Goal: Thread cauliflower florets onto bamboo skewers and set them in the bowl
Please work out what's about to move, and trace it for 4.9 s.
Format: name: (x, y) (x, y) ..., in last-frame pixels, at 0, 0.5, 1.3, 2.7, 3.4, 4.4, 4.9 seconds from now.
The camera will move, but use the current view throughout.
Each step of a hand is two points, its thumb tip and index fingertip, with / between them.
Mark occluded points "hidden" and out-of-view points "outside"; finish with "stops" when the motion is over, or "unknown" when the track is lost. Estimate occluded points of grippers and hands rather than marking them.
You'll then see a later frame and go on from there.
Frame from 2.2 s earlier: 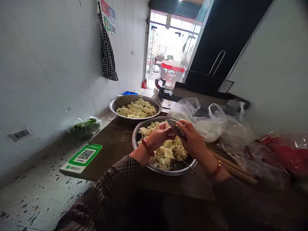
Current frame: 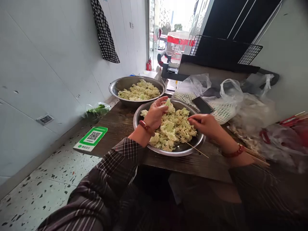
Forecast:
bamboo skewer loaded with cauliflower: (171, 133) (172, 131) (187, 121) (184, 123) (185, 121) (187, 120) (178, 113)
cauliflower floret: (167, 104) (166, 107) (169, 107) (170, 105) (172, 106) (176, 107) (171, 99)
left hand: (169, 108)/(169, 99) (169, 104)/(167, 102) (173, 102)/(168, 101) (174, 104)/(169, 106) (176, 106)/(168, 108) (183, 110)/(180, 111) (176, 104)/(174, 101)
right hand: (190, 120)/(188, 121) (180, 135)/(178, 140) (188, 130)/(184, 127) (188, 134)/(183, 132) (189, 134)/(184, 131) (188, 130)/(183, 128) (180, 123)/(176, 122)

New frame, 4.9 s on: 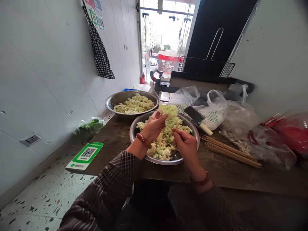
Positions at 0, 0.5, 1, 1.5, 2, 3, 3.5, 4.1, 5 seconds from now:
bamboo skewer loaded with cauliflower: (172, 123) (173, 122) (176, 121) (180, 124) (178, 126) (179, 124) (175, 128) stops
cauliflower floret: (165, 110) (167, 109) (171, 107) (175, 108) (175, 108) (174, 106) (169, 110) stops
left hand: (170, 115)/(168, 112) (175, 120)/(173, 113) (179, 120)/(177, 113) (183, 120)/(180, 117) (181, 116)/(178, 114) (174, 114)/(176, 116) (176, 110)/(173, 111) (172, 112)/(169, 111) (174, 115)/(167, 111)
right hand: (174, 132)/(171, 132) (175, 132)/(173, 130) (177, 131)/(174, 133) (181, 131)/(177, 135) (179, 133)/(176, 138) (182, 133)/(179, 139) (178, 135)/(175, 141) (178, 136)/(176, 143) (178, 135)/(174, 140)

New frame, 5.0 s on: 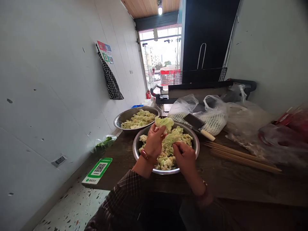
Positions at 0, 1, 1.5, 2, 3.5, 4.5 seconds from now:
bamboo skewer loaded with cauliflower: (170, 137) (170, 138) (170, 139) (170, 138) (177, 133) (174, 136)
cauliflower floret: (162, 122) (162, 123) (160, 125) (161, 124) (172, 122) (166, 124)
left hand: (167, 126)/(162, 122) (165, 127)/(163, 126) (165, 128)/(164, 126) (167, 132)/(164, 128) (164, 122)/(165, 124) (182, 142)/(174, 130)

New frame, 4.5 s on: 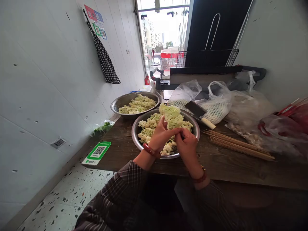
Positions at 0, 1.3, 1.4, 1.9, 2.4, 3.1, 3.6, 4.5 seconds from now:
bamboo skewer loaded with cauliflower: (174, 122) (170, 120) (169, 120) (167, 119) (175, 119) (183, 118) (173, 121) (163, 119)
cauliflower floret: (166, 110) (163, 110) (162, 110) (161, 110) (169, 109) (177, 108) (165, 113) (157, 114)
left hand: (182, 128)/(174, 116) (175, 123)/(168, 115) (174, 122)/(166, 116) (172, 121)/(163, 114) (158, 112)/(157, 115) (165, 117)/(165, 115) (165, 122)/(167, 119) (154, 111)/(154, 111)
right hand: (177, 130)/(174, 135) (173, 131)/(169, 132) (172, 131)/(169, 133) (171, 132)/(168, 135) (176, 128)/(174, 129) (185, 129)/(183, 130) (177, 132)/(174, 134) (194, 157)/(192, 154)

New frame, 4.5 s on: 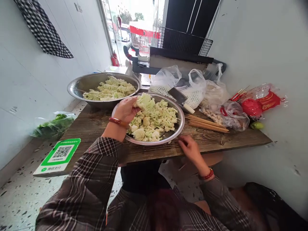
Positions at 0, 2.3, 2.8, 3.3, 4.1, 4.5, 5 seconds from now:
bamboo skewer loaded with cauliflower: (150, 107) (174, 107) (173, 107) (176, 106) (162, 114) stops
cauliflower floret: (143, 101) (169, 94) (167, 95) (170, 94) hidden hidden hidden
right hand: (181, 140)/(178, 138) (177, 118)/(173, 120) (176, 119)/(171, 119) (176, 118)/(172, 120) (165, 122)/(164, 127) stops

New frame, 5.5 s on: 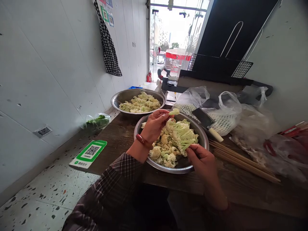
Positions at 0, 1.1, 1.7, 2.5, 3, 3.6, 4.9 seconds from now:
bamboo skewer loaded with cauliflower: (183, 137) (183, 138) (184, 138) (184, 135) (178, 134) (182, 135) (192, 126)
small cauliflower floret: (174, 112) (175, 114) (176, 116) (178, 119) (171, 118) (176, 118) (187, 111)
left hand: (171, 114)/(169, 114) (171, 116)/(169, 116) (172, 117)/(171, 117) (174, 115)/(178, 118) (173, 117)/(169, 119) (176, 116)/(173, 113) (178, 119)/(176, 114)
right hand: (186, 149)/(184, 152) (186, 150)/(185, 154) (187, 149)/(186, 154) (187, 148)/(185, 153) (181, 150)/(179, 148) (185, 146)/(182, 149) (194, 144)/(189, 146)

